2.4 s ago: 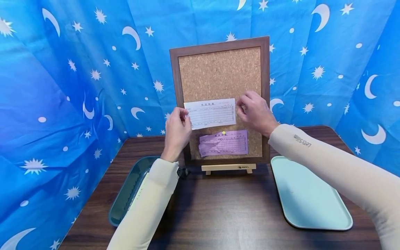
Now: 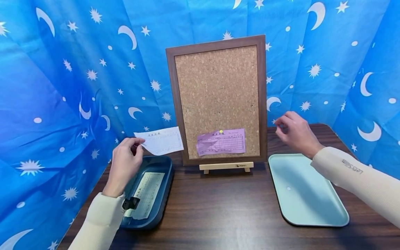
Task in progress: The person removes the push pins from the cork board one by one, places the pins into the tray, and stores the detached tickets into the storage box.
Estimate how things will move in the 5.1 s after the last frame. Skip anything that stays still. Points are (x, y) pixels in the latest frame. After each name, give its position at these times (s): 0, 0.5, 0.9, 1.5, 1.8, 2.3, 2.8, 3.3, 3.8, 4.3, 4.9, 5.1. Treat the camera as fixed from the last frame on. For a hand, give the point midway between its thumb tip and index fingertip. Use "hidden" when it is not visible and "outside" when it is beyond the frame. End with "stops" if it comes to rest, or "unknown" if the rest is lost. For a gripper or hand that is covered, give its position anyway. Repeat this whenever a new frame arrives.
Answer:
white paper ticket: (160, 141) (153, 164) (150, 183) (150, 189) (150, 192) (149, 192) (149, 196) (145, 181) stops
dark green push pin: (275, 124) hidden hidden hidden hidden hidden hidden hidden hidden (292, 175) stops
left hand: (136, 143) (133, 159) (133, 179) (136, 201) (135, 207) (137, 213) (138, 214) (142, 202) (151, 188) (156, 176) (170, 156) (173, 153)
right hand: (266, 127) (273, 141) (276, 159) (278, 166) (279, 168) (278, 171) (280, 173) (279, 173) (278, 165) (274, 151) (265, 138) (262, 136)

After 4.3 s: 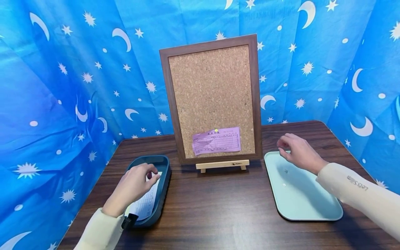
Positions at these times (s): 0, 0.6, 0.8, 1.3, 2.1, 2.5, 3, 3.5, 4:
left hand: (152, 176) (166, 156) (168, 153) (174, 150) (178, 141) (180, 140) (181, 141) stops
right hand: (268, 149) (260, 136) (256, 134) (247, 130) (235, 131) (231, 131) (230, 133) stops

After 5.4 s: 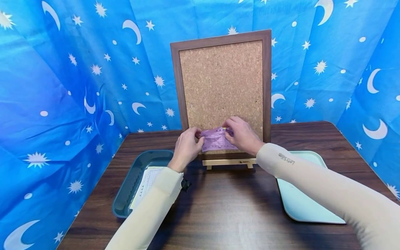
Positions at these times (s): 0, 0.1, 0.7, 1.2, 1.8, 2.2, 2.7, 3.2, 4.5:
pink paper ticket: (221, 140) (221, 140) (220, 140) (220, 140) (219, 140) (219, 140) (220, 139) (219, 139) (193, 141)
left hand: (195, 135) (195, 135) (196, 135) (196, 134) (196, 134) (195, 134) (195, 134) (192, 133) (164, 137)
right hand: (215, 130) (215, 130) (214, 129) (214, 130) (215, 130) (215, 131) (216, 132) (221, 132) (238, 129)

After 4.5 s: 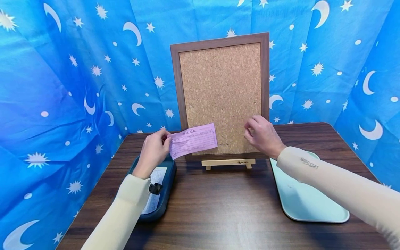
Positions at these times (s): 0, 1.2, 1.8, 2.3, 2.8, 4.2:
pink paper ticket: (193, 141) (164, 150) (157, 164) (155, 171) (151, 176) (157, 183)
left hand: (163, 137) (133, 148) (128, 159) (127, 174) (125, 185) (139, 195)
right hand: (237, 129) (250, 134) (255, 140) (261, 148) (265, 153) (274, 169)

